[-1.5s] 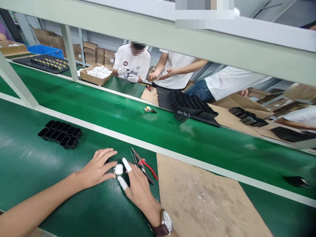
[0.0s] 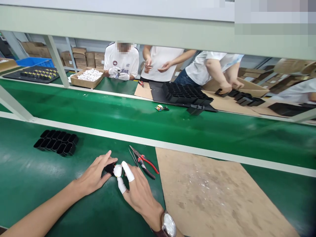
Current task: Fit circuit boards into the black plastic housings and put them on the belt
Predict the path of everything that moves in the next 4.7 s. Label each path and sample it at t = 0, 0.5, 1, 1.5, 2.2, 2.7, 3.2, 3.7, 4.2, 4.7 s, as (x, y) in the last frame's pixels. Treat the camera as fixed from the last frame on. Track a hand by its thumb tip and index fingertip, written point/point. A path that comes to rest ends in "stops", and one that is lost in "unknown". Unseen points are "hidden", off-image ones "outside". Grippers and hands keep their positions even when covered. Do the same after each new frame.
black plastic housing: (110, 169) (113, 170) (107, 173) (105, 174) (112, 171) (113, 170) (110, 171) (112, 170) (112, 170) (110, 164)
left hand: (109, 171)/(110, 151) (112, 173)/(111, 151) (111, 178)/(113, 153) (110, 175)/(116, 174) (111, 174)/(113, 177) (111, 175)/(113, 177) (110, 175)/(112, 177) (111, 175)/(113, 178) (111, 175)/(114, 177) (109, 163)/(108, 162)
right hand: (123, 177)/(122, 162) (121, 178)/(122, 162) (117, 179)/(115, 173) (120, 177)/(113, 167) (120, 176)/(116, 168) (121, 177)/(117, 167) (118, 177)/(112, 167) (120, 177)/(118, 168) (121, 178)/(116, 167) (117, 180)/(120, 161)

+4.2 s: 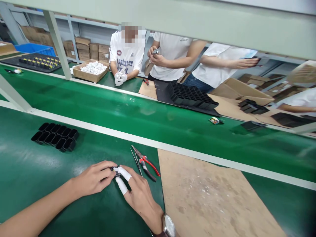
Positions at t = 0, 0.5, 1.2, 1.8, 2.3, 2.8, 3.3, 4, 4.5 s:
black plastic housing: (116, 172) (115, 166) (124, 175) (125, 174) (126, 125) (140, 129) stops
black plastic housing: (69, 145) (69, 145) (69, 145) (69, 145) hidden hidden hidden hidden (98, 158)
left hand: (112, 175)/(116, 177) (111, 163)/(110, 161) (114, 164)/(111, 163) (109, 159)/(105, 159) (114, 120)/(111, 121) (105, 113)/(103, 114) (69, 148)/(69, 144) (90, 154)/(92, 150) (97, 161)/(106, 158)
right hand: (122, 178)/(118, 167) (118, 180)/(123, 161) (119, 180)/(125, 161) (118, 179)/(117, 170) (116, 182)/(116, 174) (116, 182)/(116, 174) (127, 181)/(113, 178) (117, 176)/(113, 173) (119, 177)/(111, 171)

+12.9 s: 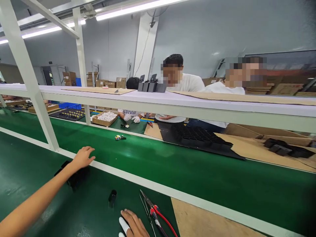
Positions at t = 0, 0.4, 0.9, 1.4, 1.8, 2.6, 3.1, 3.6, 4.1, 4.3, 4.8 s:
black plastic housing: (113, 198) (113, 198) (113, 198) (113, 198) (113, 198) (113, 198) (113, 198) (113, 198) (112, 196) (114, 204) (115, 211)
circuit board with white cap: (86, 159) (100, 178) (131, 218) (124, 225) (122, 217) (121, 219) (121, 222) (124, 222) (123, 220) (126, 214) (123, 216)
left hand: (94, 157)/(95, 151) (96, 154)/(95, 149) (125, 217)/(129, 196) (120, 225)/(121, 211) (118, 229)/(119, 217) (117, 226)/(117, 219) (117, 226)/(117, 218) (116, 214)/(115, 210) (111, 206)/(114, 183) (112, 210)/(116, 188) (114, 218)/(120, 199)

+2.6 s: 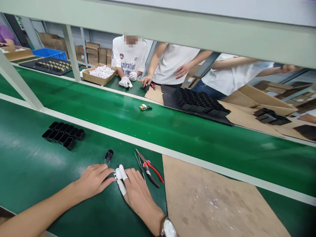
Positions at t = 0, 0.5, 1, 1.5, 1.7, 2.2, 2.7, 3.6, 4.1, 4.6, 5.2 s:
black plastic housing: (109, 156) (109, 156) (109, 156) (108, 156) (111, 162) (112, 169) (113, 169) (113, 170) (112, 174) (115, 173) (118, 174)
left hand: (114, 178)/(114, 172) (113, 178)/(114, 172) (114, 172)/(112, 168) (108, 163)/(111, 145) (108, 167)/(113, 150) (111, 173)/(118, 159) (112, 174)/(118, 159) (113, 176)/(119, 160) (113, 180)/(120, 162) (115, 179)/(118, 176) (114, 176)/(118, 176)
right hand: (128, 183)/(120, 174) (125, 185)/(118, 178) (123, 181)/(124, 165) (124, 178)/(121, 165) (128, 178)/(123, 166) (126, 183)/(127, 171) (125, 181)/(126, 168) (124, 181)/(124, 168) (129, 182)/(119, 172) (130, 182)/(119, 172) (123, 179)/(121, 171)

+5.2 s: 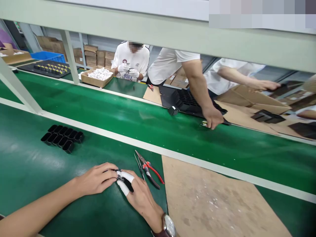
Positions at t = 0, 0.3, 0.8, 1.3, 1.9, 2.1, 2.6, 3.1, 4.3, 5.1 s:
black plastic housing: (118, 176) (114, 173) (115, 174) (121, 174) (123, 180) (122, 180) (114, 162) (111, 161) (116, 163) (119, 170)
metal tweezers: (140, 166) (140, 166) (140, 166) (140, 166) (140, 166) (140, 166) (138, 157) (128, 167) (142, 173) (141, 184)
left hand: (114, 178)/(118, 177) (114, 179)/(118, 179) (114, 178)/(122, 178) (119, 173)/(121, 169) (121, 172)/(123, 176) (120, 172)/(123, 174) (115, 162)/(114, 158) (111, 156)/(114, 149) (119, 174)/(117, 156) (119, 178)/(121, 163)
right hand: (123, 181)/(121, 172) (123, 182)/(121, 173) (124, 182)/(123, 169) (121, 185)/(125, 167) (119, 188)/(127, 165) (119, 187)/(126, 165) (139, 169)/(137, 162) (135, 177)/(126, 174) (134, 173)/(131, 169) (129, 178)/(127, 178)

